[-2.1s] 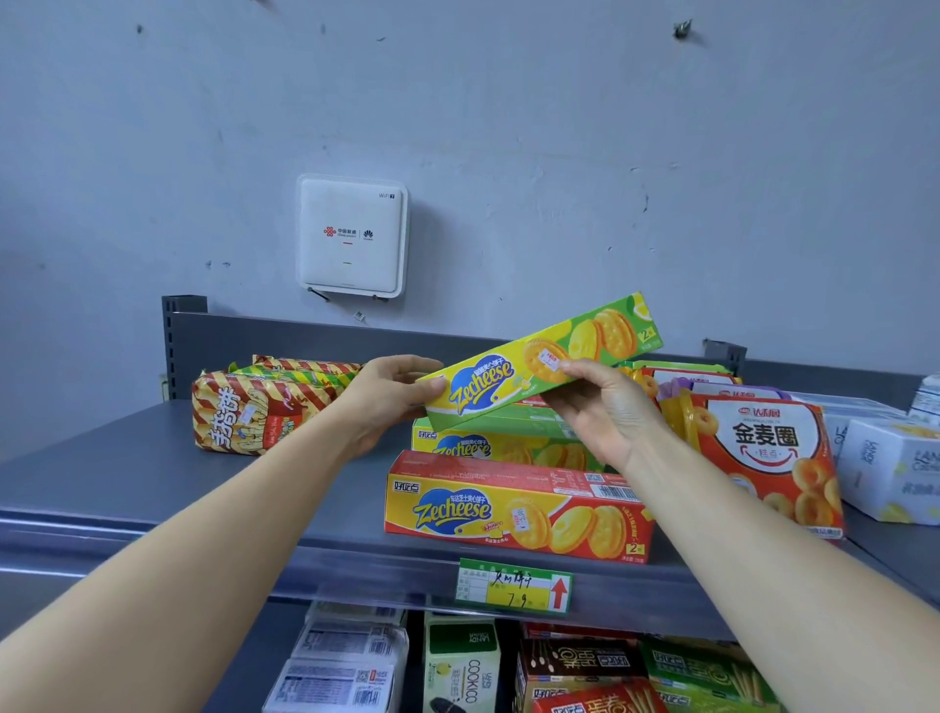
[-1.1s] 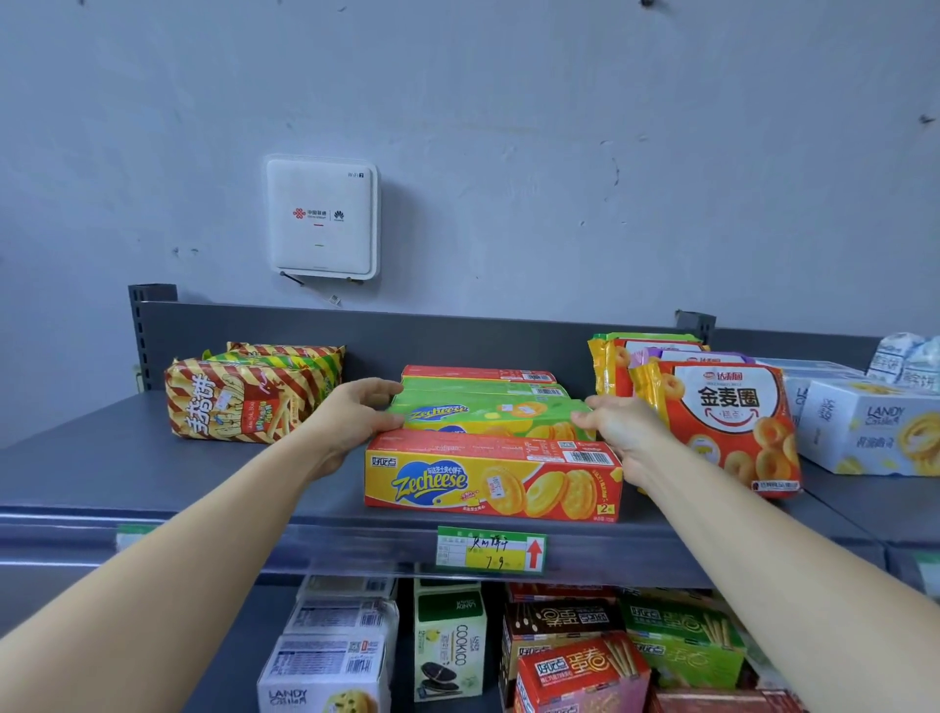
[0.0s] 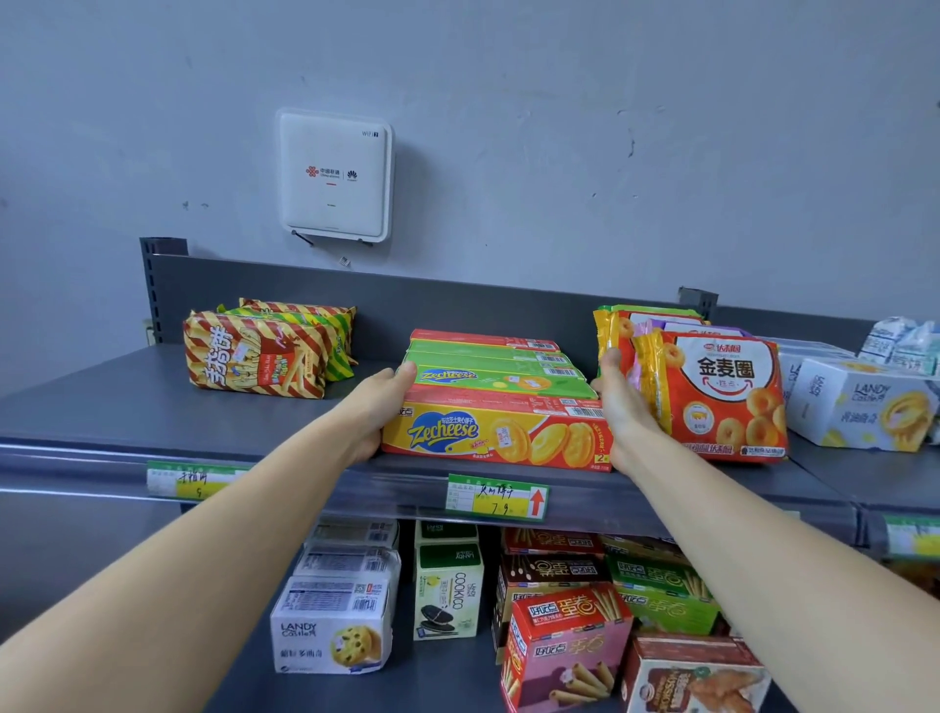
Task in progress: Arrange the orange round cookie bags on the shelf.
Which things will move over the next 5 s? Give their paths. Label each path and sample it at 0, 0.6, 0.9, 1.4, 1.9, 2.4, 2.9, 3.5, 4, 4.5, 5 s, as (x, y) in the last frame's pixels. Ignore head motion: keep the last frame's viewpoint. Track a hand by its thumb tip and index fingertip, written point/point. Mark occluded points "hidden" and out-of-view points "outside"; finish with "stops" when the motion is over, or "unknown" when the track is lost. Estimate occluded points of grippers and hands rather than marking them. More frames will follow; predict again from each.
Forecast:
white Landy Castle cookie boxes: (864, 404) (864, 404) (864, 404) (864, 404) (864, 404) (864, 404) (864, 404) (864, 404) (864, 404) (854, 406) (830, 404)
left hand: (413, 365)/(422, 382) (416, 329)/(395, 327) (537, 301)/(515, 291) (684, 402)/(634, 376) (698, 430)/(657, 365) (628, 307)/(668, 343) (624, 303)/(671, 348) (632, 285)/(644, 328) (814, 256)/(757, 264) (862, 331)/(769, 342) (828, 306)/(781, 355)
right hand: (615, 337)/(599, 379) (647, 310)/(608, 338) (809, 299)/(751, 333) (749, 413)/(745, 403) (737, 441)/(731, 386) (820, 327)/(726, 351) (784, 333)/(714, 354) (798, 321)/(726, 344) outside/(913, 310) outside/(908, 360) (933, 333)/(856, 359)

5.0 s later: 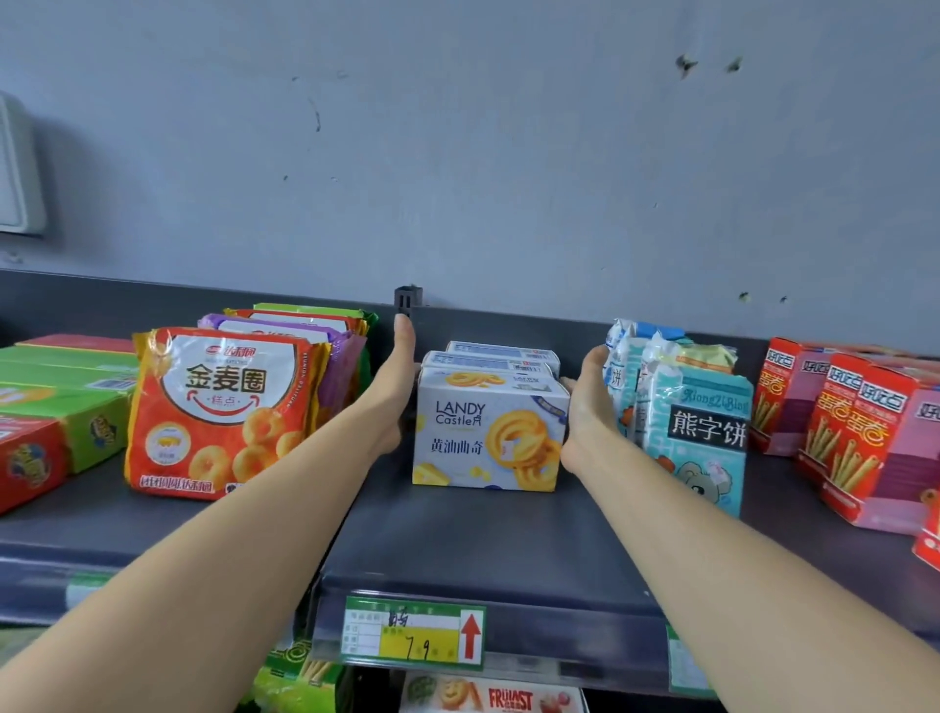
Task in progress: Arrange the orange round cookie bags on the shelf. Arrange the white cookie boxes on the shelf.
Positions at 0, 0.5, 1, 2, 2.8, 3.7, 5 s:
white Landy Castle cookie boxes: (489, 429) (479, 429) (470, 429) (450, 416) stops
blue bear biscuit bags: (696, 438) (696, 438) (696, 438) (687, 452) (670, 441) stops
left hand: (407, 300)/(448, 365) (401, 317)/(461, 368) (390, 320)/(448, 368) (683, 393)/(676, 363) (694, 500)/(671, 438) (624, 339)/(677, 384) (627, 360)/(686, 403)
right hand: (595, 337)/(531, 372) (578, 331)/(515, 369) (566, 333)/(497, 371) (709, 335)/(755, 347) (685, 466)/(676, 404) (730, 347)/(647, 370) (745, 373)/(663, 394)

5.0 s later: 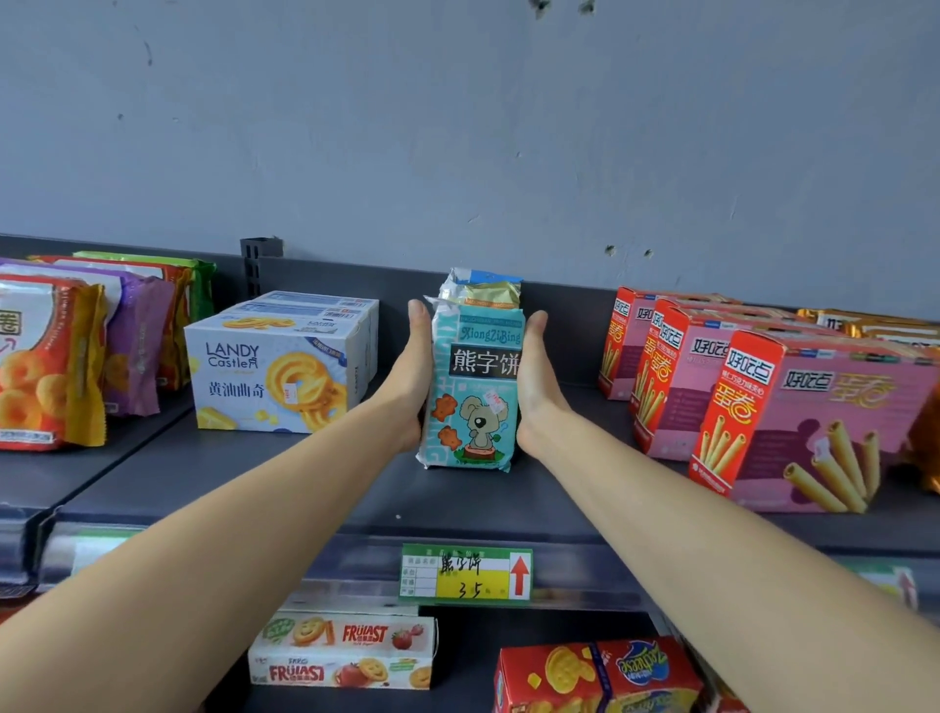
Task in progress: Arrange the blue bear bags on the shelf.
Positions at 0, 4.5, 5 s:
blue bear biscuit bags: (473, 385) (393, 356) (393, 356)
pink egg roll boxes: (805, 419) hidden (828, 414)

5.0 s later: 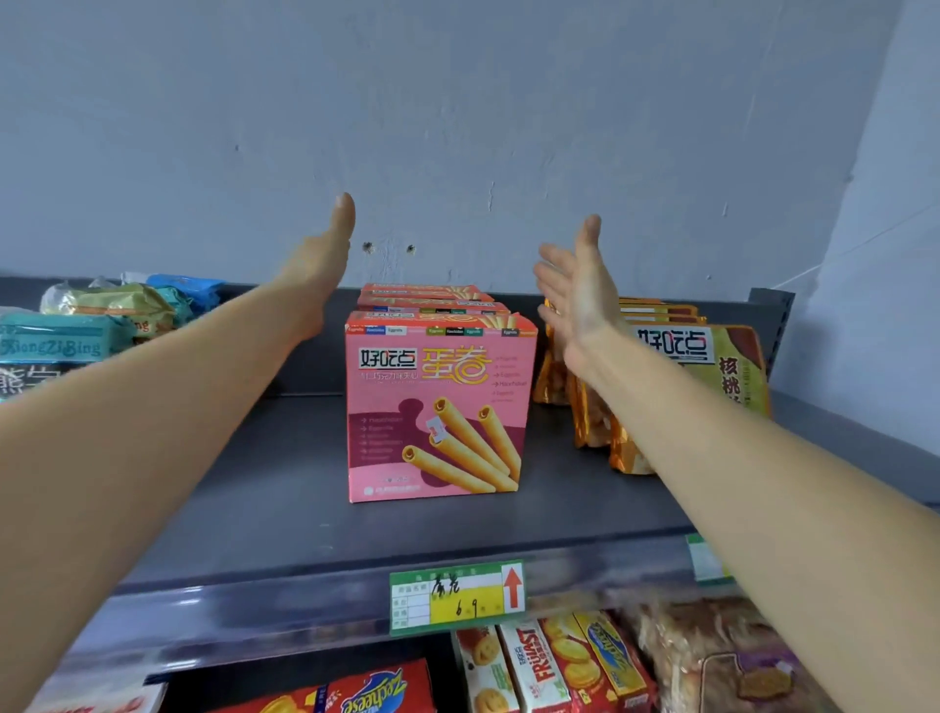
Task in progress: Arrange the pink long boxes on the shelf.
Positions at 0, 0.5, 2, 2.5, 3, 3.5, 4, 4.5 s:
gold walnut cookie bags: (702, 375) (702, 375) (697, 386) (662, 385) (661, 387) (671, 385) (676, 385) (718, 397)
left hand: (345, 185)/(348, 243) (614, 193)/(581, 177) (601, 303)/(592, 324) (552, 301)/(603, 332) (550, 303)/(592, 331) (628, 441)/(604, 367) (635, 428)/(588, 351) (657, 441)/(611, 408)
right hand: (588, 220)/(539, 250) (745, 250)/(727, 285) (777, 316)/(698, 343) (730, 311)/(659, 343) (724, 304)/(652, 336) (706, 452)/(666, 383) (696, 437)/(687, 377) (744, 440)/(741, 407)

